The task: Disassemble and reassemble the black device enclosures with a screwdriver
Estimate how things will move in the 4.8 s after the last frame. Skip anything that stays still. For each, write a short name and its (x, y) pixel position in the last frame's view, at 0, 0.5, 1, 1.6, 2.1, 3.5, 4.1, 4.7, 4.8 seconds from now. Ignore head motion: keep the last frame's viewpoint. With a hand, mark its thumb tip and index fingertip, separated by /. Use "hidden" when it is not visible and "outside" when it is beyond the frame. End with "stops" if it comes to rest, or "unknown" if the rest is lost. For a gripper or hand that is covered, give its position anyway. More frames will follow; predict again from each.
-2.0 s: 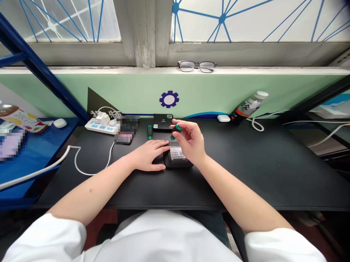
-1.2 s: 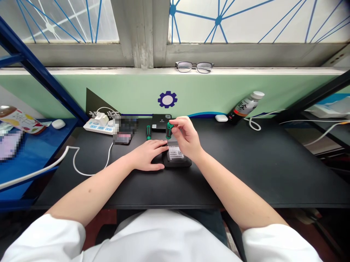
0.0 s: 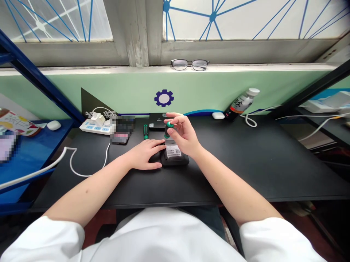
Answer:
green and black screwdriver: (168, 132) (167, 134) (168, 132) (171, 136) (169, 137) stops
right hand: (169, 130)/(170, 125) (170, 131)/(167, 126) (168, 131)/(166, 123) (171, 135)/(171, 127) (168, 138)/(169, 129) (170, 138)/(168, 132) (174, 135)/(164, 128) (168, 140)/(169, 133) (169, 139)/(167, 132)

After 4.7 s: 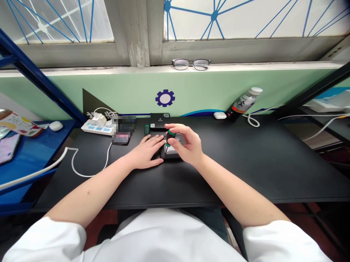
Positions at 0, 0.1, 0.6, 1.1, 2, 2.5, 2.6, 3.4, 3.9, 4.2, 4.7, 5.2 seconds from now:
green and black screwdriver: (170, 139) (169, 139) (168, 139) (172, 139) (172, 137) hidden (171, 140) (173, 137) (196, 127) (200, 130) (200, 131) (202, 132)
left hand: (161, 160)/(168, 143) (161, 160)/(167, 143) (161, 160)/(167, 144) (161, 160)/(167, 144) (161, 160)/(168, 143) (162, 160)/(166, 145) (162, 160)/(166, 145) (161, 160)/(167, 144) (160, 157)/(166, 145) (159, 153)/(164, 147) (159, 153)/(162, 148) (160, 158)/(161, 145)
right hand: (169, 141)/(170, 133) (171, 140)/(168, 132) (174, 135)/(169, 130) (169, 139)/(170, 135) (167, 140)/(171, 134) (170, 139)/(165, 133) (172, 136)/(166, 132) (166, 141)/(167, 131) (192, 125)/(190, 122) (196, 128)/(196, 126) (182, 132)/(184, 132) (172, 132)/(175, 132)

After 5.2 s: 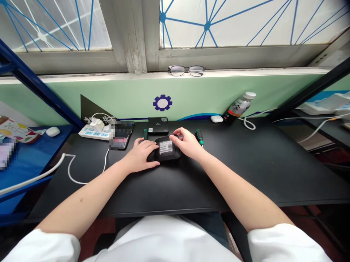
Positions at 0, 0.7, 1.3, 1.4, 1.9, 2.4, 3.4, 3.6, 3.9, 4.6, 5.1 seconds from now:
black device enclosure: (168, 148) (162, 148) (171, 152) (172, 151) (177, 146) (179, 142) (181, 128) (179, 126) stops
left hand: (158, 163)/(159, 149) (157, 165)/(162, 152) (152, 149)/(155, 147) (151, 148)/(154, 146) (148, 147)/(152, 146) (146, 146)/(151, 145) (149, 148)/(152, 145) stops
right hand: (170, 136)/(173, 136) (160, 164)/(160, 131) (172, 163)/(161, 143) (174, 162)/(162, 142) (178, 155)/(167, 138) (180, 150)/(170, 134) (183, 136)/(174, 129) (182, 137)/(175, 129) (175, 139)/(174, 129) (172, 140)/(173, 128) (172, 140)/(172, 128)

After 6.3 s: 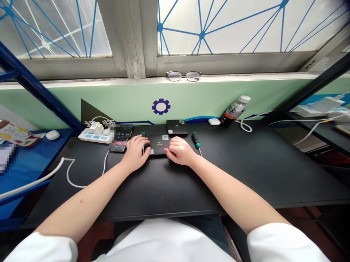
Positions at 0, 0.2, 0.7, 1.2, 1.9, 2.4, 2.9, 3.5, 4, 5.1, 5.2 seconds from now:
green and black screwdriver: (197, 142) (197, 142) (197, 142) (197, 142) (197, 142) (197, 142) (197, 142) (197, 142) (197, 141) (156, 127) (156, 127)
black device enclosure: (159, 144) (159, 145) (162, 150) (163, 145) (165, 151) (164, 149) (165, 153) (165, 156) stops
left hand: (149, 148)/(150, 144) (149, 148)/(150, 144) (149, 148)/(150, 144) (148, 147)/(148, 135) (161, 171)/(156, 138) (157, 169)/(153, 135) (158, 170)/(156, 141) (157, 171)/(158, 144) (159, 172)/(158, 144) (158, 172)/(164, 150) unknown
right hand: (164, 149)/(169, 156) (161, 154)/(159, 145) (160, 157)/(160, 144) (162, 161)/(160, 138) (162, 170)/(164, 135) (168, 168)/(165, 138) (171, 169)/(163, 137) (171, 174)/(162, 143) (186, 137)/(193, 132) (155, 129)/(158, 120) (155, 129)/(158, 120)

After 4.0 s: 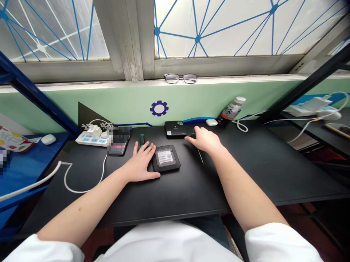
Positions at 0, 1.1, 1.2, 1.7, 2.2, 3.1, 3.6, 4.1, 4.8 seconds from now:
green and black screwdriver: (196, 142) (160, 130) (160, 130) (156, 134) (156, 137) (157, 136) (159, 133) (155, 134) (156, 132)
left hand: (159, 175)/(158, 146) (158, 174)/(164, 152) unknown
right hand: (185, 138)/(192, 134) (154, 131)/(157, 122) (155, 131)/(157, 122) (151, 135)/(151, 128) (161, 131)/(150, 132) (160, 133)/(150, 129) (151, 137)/(154, 132) (158, 131)/(151, 132) (161, 132)/(150, 130)

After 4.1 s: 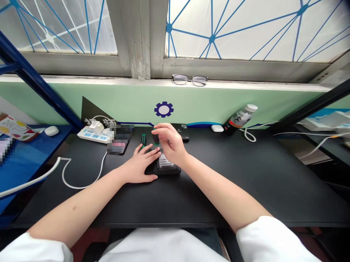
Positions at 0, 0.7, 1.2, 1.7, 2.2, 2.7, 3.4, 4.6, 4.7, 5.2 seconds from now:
green and black screwdriver: (157, 139) (158, 139) (160, 136) (158, 136) (161, 132) (165, 130) (159, 135) (172, 129) (175, 134) (168, 154)
left hand: (155, 176)/(164, 154) (155, 176)/(164, 154) (154, 177)/(164, 154) (154, 176)/(163, 154) (154, 175)/(162, 154) (155, 172)/(162, 154) (156, 172)/(163, 155) (155, 162)/(157, 147) (155, 161)/(155, 147) (156, 175)/(160, 152)
right hand: (161, 134)/(152, 135) (163, 135)/(152, 132) (158, 137)/(155, 127) (156, 137)/(154, 129) (159, 134)/(159, 126) (162, 132)/(163, 124) (157, 138)/(155, 127) (167, 132)/(172, 118) (170, 135)/(175, 123) (164, 156)/(168, 145)

